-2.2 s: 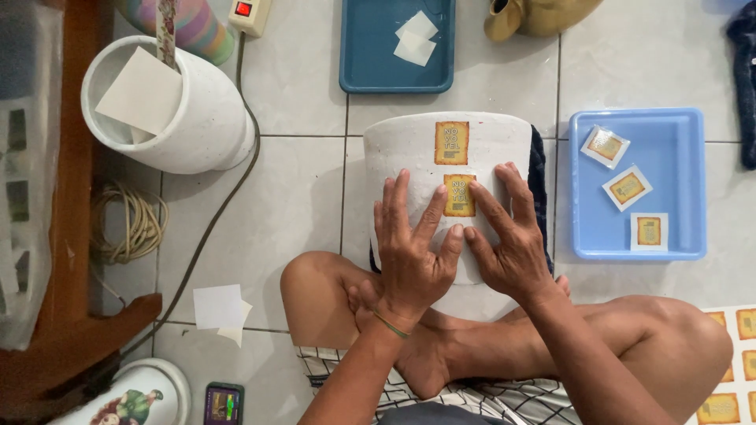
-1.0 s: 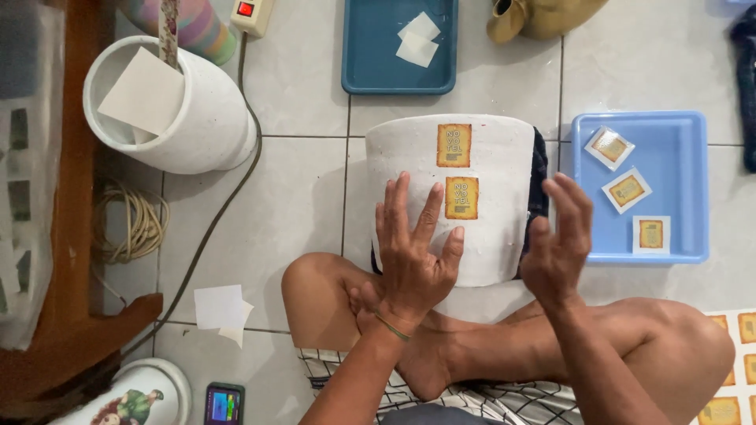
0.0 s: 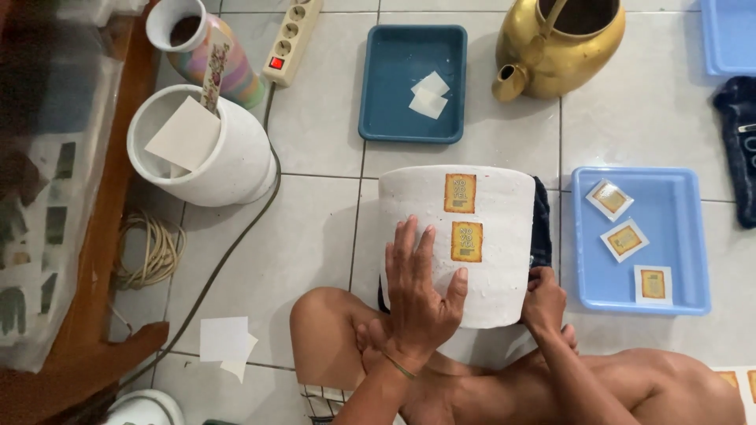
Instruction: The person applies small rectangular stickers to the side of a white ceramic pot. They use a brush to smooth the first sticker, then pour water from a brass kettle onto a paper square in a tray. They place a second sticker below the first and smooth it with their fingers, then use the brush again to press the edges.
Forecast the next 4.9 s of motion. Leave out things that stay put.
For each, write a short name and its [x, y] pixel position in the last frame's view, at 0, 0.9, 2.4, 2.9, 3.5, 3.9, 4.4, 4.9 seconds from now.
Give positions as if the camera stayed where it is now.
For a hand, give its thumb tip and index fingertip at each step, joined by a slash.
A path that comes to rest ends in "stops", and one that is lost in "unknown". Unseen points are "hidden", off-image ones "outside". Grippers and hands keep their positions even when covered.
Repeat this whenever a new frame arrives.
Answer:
left hand: [465, 275]/[436, 228] [473, 274]/[463, 237] [473, 278]/[462, 239] [471, 278]/[460, 239] [471, 277]/[459, 238] [472, 277]/[460, 239] [472, 281]/[440, 230] [470, 279]/[434, 229]
right hand: [521, 286]/[531, 276] [495, 264]/[494, 230] [482, 272]/[482, 230] [480, 271]/[480, 230] [480, 271]/[480, 230] [480, 270]/[480, 230] [550, 282]/[561, 267] [520, 287]/[529, 281]

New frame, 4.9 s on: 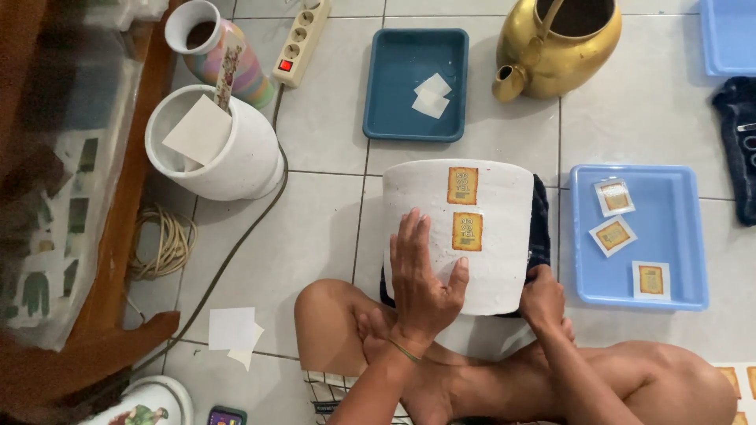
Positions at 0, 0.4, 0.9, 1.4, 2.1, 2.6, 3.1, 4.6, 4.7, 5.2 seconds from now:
blue-handled craft knife: hidden [532, 263] [537, 271] [540, 273] [581, 292] [521, 271] [517, 274] [512, 269] stops
left hand: [465, 264]/[431, 217] [454, 267]/[417, 223] outside unknown
right hand: [519, 281]/[529, 275] [521, 279]/[528, 277] [533, 282]/[540, 275] [533, 282]/[539, 276] [561, 271]/[563, 258] [507, 245]/[510, 238] [500, 246]/[506, 244] [495, 241]/[498, 241] stops

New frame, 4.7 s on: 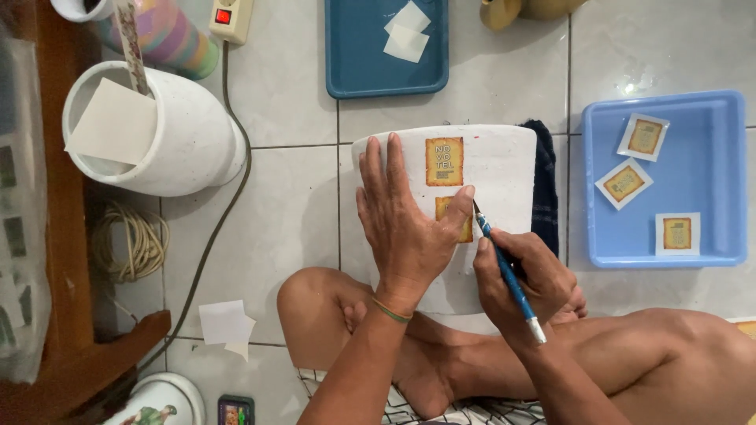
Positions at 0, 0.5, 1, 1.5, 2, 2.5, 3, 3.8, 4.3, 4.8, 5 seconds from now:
blue-handled craft knife: [509, 272] [508, 275] [506, 281] [501, 288] [499, 294] [497, 297] [497, 303] [496, 311] [495, 320] [544, 324] [579, 262]
left hand: [468, 190]/[391, 138] [469, 190]/[390, 138] [468, 190]/[391, 138] [467, 191]/[391, 139] [466, 190]/[390, 140] [466, 189]/[390, 139] [466, 190]/[390, 140] [465, 189]/[390, 140] [465, 190]/[390, 139] [465, 190]/[388, 142] [445, 189]/[389, 141]
right hand: [487, 239]/[491, 237] [485, 242]/[493, 240] [486, 248]/[494, 245] [483, 255]/[490, 253] [485, 263]/[487, 263] [486, 266]/[486, 266] [484, 270]/[487, 274] [480, 279]/[487, 281] [479, 286]/[486, 288] [516, 288]/[524, 284] [538, 237]/[543, 226]

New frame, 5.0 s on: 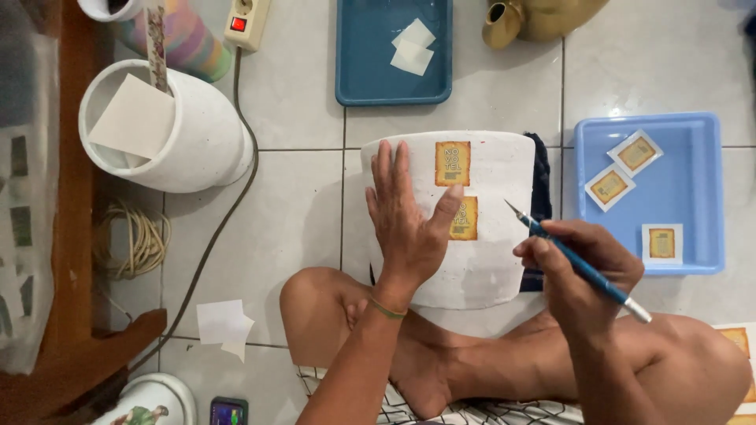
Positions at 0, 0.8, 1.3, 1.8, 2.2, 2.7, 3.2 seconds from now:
blue-handled craft knife: [576, 261] [536, 197] [533, 197] [527, 196] stops
left hand: [454, 190]/[402, 146] [462, 204]/[381, 146] stops
right hand: [539, 237]/[544, 228] [485, 199]/[487, 194] [481, 196]/[484, 193] stops

